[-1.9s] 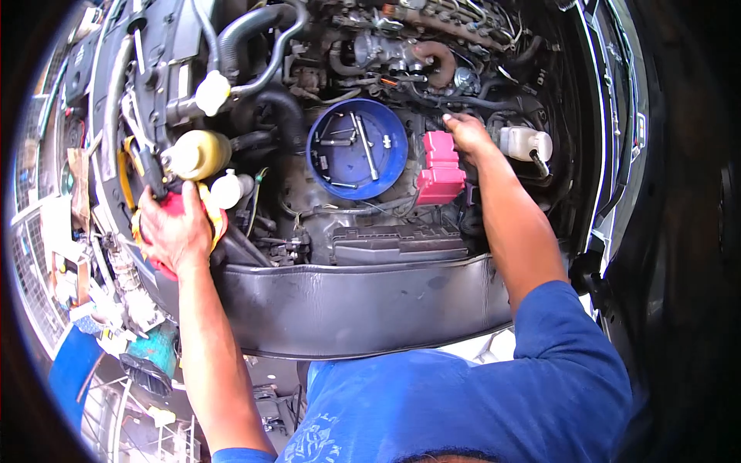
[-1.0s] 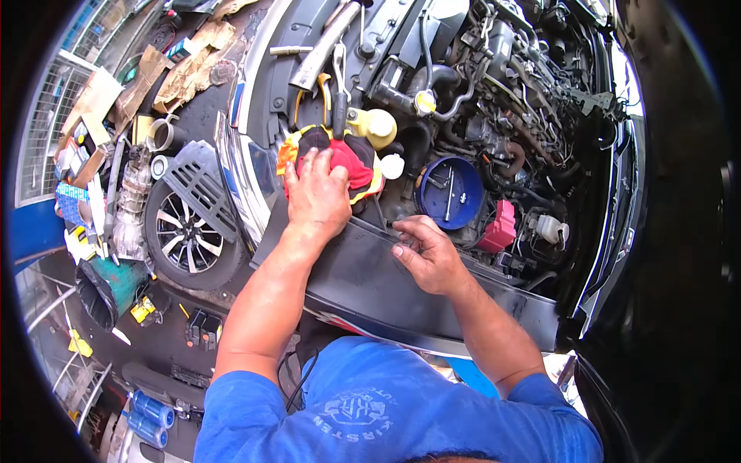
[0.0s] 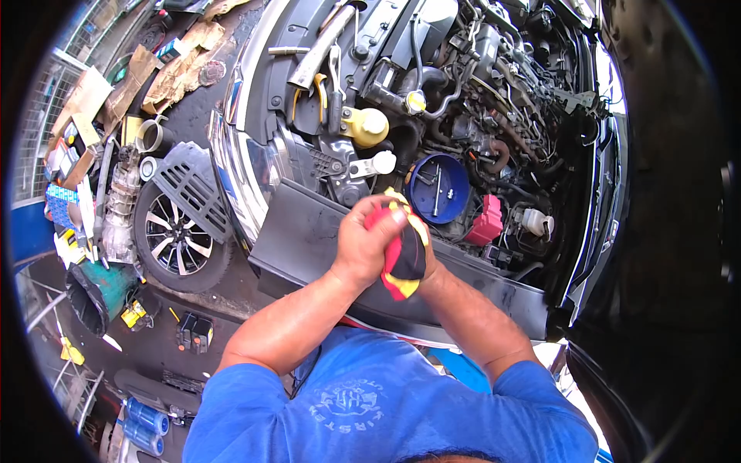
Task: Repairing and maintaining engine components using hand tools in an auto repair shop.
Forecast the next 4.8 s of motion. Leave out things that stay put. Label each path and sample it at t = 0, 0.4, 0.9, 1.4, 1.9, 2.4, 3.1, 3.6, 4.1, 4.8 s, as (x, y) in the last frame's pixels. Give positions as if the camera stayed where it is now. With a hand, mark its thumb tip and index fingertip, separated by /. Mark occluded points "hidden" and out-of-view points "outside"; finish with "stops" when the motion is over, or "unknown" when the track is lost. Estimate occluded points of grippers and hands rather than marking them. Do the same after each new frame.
red and yellow cloth: (401, 245) (378, 190) (342, 187) stops
yellow-handled pliers: (308, 98) (308, 98) (309, 97) (307, 93) (272, 110) (474, 170) (501, 172) (489, 186) stops
thick silver metal tube: (322, 47) (322, 47) (322, 47) (331, 35) (352, 38) stops
left hand: (396, 214)/(396, 199) (390, 263)/(400, 224) (293, 108)/(282, 91) (284, 108)/(273, 94) (245, 143)/(241, 119) (450, 185)/(459, 163) (496, 178)/(499, 164) (480, 187)/(482, 176) (478, 186)/(482, 175) (486, 163)/(470, 171)
right hand: (384, 237)/(380, 208) (398, 182)/(372, 187) (328, 151)/(336, 107) (331, 86)/(320, 76) (321, 101)/(330, 80) (476, 199)/(474, 186) (497, 187)/(495, 185) (484, 205)/(488, 205) (477, 203)/(481, 206) (471, 187)/(483, 204)

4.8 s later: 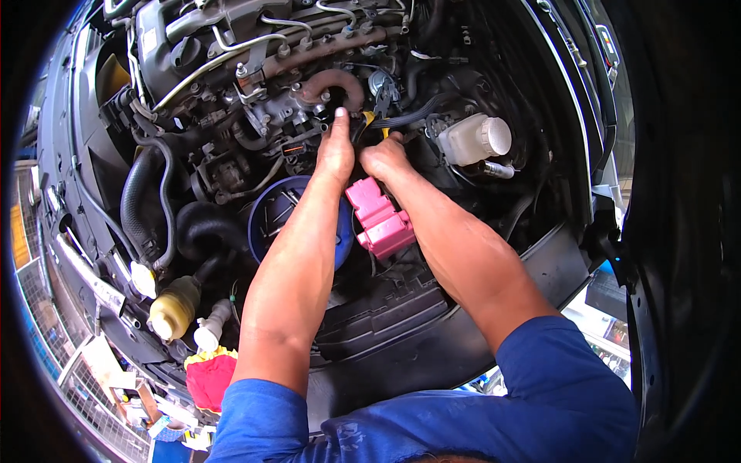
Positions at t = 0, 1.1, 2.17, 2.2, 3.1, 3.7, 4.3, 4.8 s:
yellow-handled pliers: (374, 122) (377, 121) (376, 115) (377, 114) (375, 113) (384, 124) (409, 126) (386, 111)
left hand: (338, 109)/(342, 124) (365, 240)/(335, 200) (365, 254)/(340, 217) (365, 255)/(340, 217) (366, 258)/(342, 219) (363, 255)/(338, 217) (358, 243)/(333, 206) (380, 136)/(348, 103)
right hand: (354, 151)/(395, 141) (364, 125)/(372, 129) (363, 124)/(373, 127) (363, 124)/(373, 126) (360, 113)/(375, 126) (386, 141)/(392, 151) (416, 123)/(406, 123) (410, 121)/(402, 112)

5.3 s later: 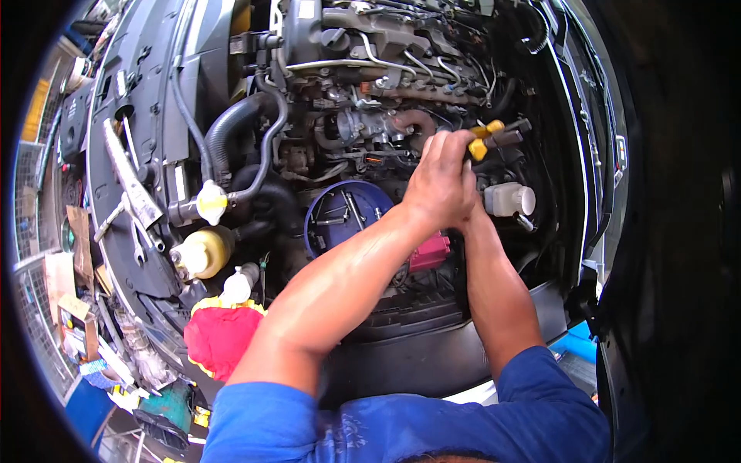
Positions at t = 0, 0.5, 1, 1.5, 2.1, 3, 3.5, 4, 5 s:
yellow-handled pliers: (484, 139) (117, 284) (140, 277) (154, 382) hidden hidden hidden hidden hidden
left hand: (460, 168)/(464, 138) (138, 300)/(120, 267) (153, 268)/(151, 256) (225, 405)/(203, 388) (354, 434)/(334, 426) outside unknown
right hand: (444, 177)/(437, 171) (454, 201)/(452, 186) (454, 251)/(449, 218) (333, 336)/(309, 305) (315, 421)/(294, 411) outside/(293, 461) unknown

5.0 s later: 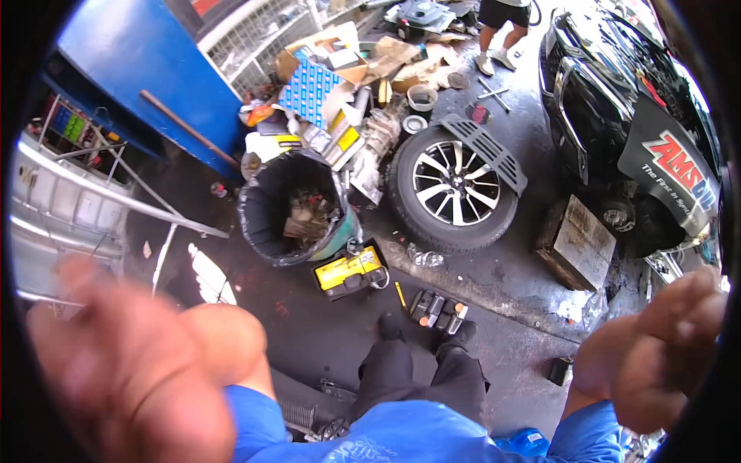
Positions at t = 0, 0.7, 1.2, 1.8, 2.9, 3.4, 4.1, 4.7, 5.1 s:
thin bent metal fuel line: (373, 266) (374, 266) (381, 238) (505, 303) (690, 254) (703, 180) hidden (701, 120) (697, 131)
right hand: (615, 362)/(673, 368) (496, 416)/(505, 413) (491, 392)/(498, 388) (530, 343)/(520, 343) (705, 274)/(704, 272) (717, 175)/(715, 174) unknown

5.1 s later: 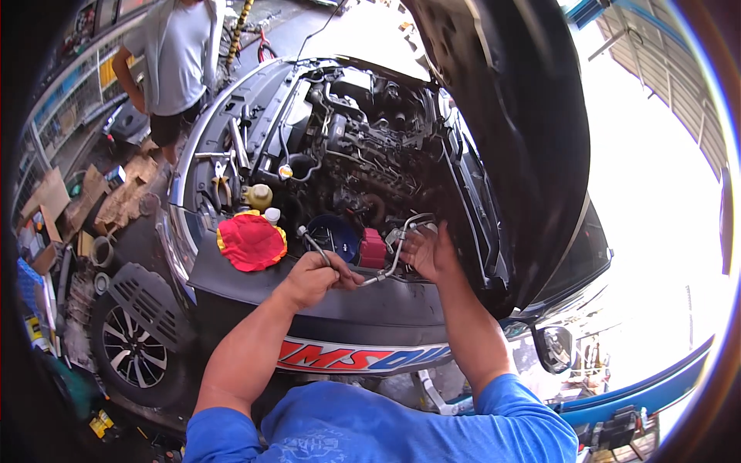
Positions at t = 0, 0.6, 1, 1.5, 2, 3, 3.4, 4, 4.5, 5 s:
thin bent metal fuel line: (380, 275) (379, 239) (381, 209) (368, 192) (362, 195) stops
left hand: (332, 274)/(345, 274) (337, 229)/(346, 223) (349, 211)/(345, 211) (356, 231)/(350, 217) (355, 226)/(350, 218) (326, 220)/(327, 210) (328, 222)/(328, 219) (328, 222)/(327, 218) stops
right hand: (442, 219)/(415, 222) (448, 205)/(444, 200) (423, 189)/(434, 192) (385, 178)/(397, 176) (371, 187)/(384, 188) (376, 190)/(388, 190) (376, 189)/(388, 188) (373, 188)/(386, 188) (372, 188)/(386, 185) (386, 186)/(392, 183)

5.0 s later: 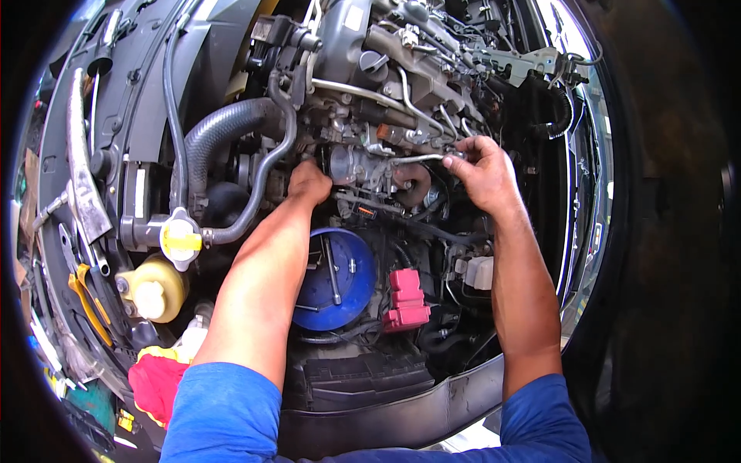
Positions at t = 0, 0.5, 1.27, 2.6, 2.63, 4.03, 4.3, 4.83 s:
thin bent metal fuel line: (391, 160) (402, 152) stops
right hand: (447, 161)/(458, 151) (462, 148)/(465, 143) (460, 144)/(464, 142) (460, 148)/(467, 145) (459, 148)/(467, 145) (460, 145)/(452, 156) (461, 144)/(454, 152) (448, 157)/(451, 151)

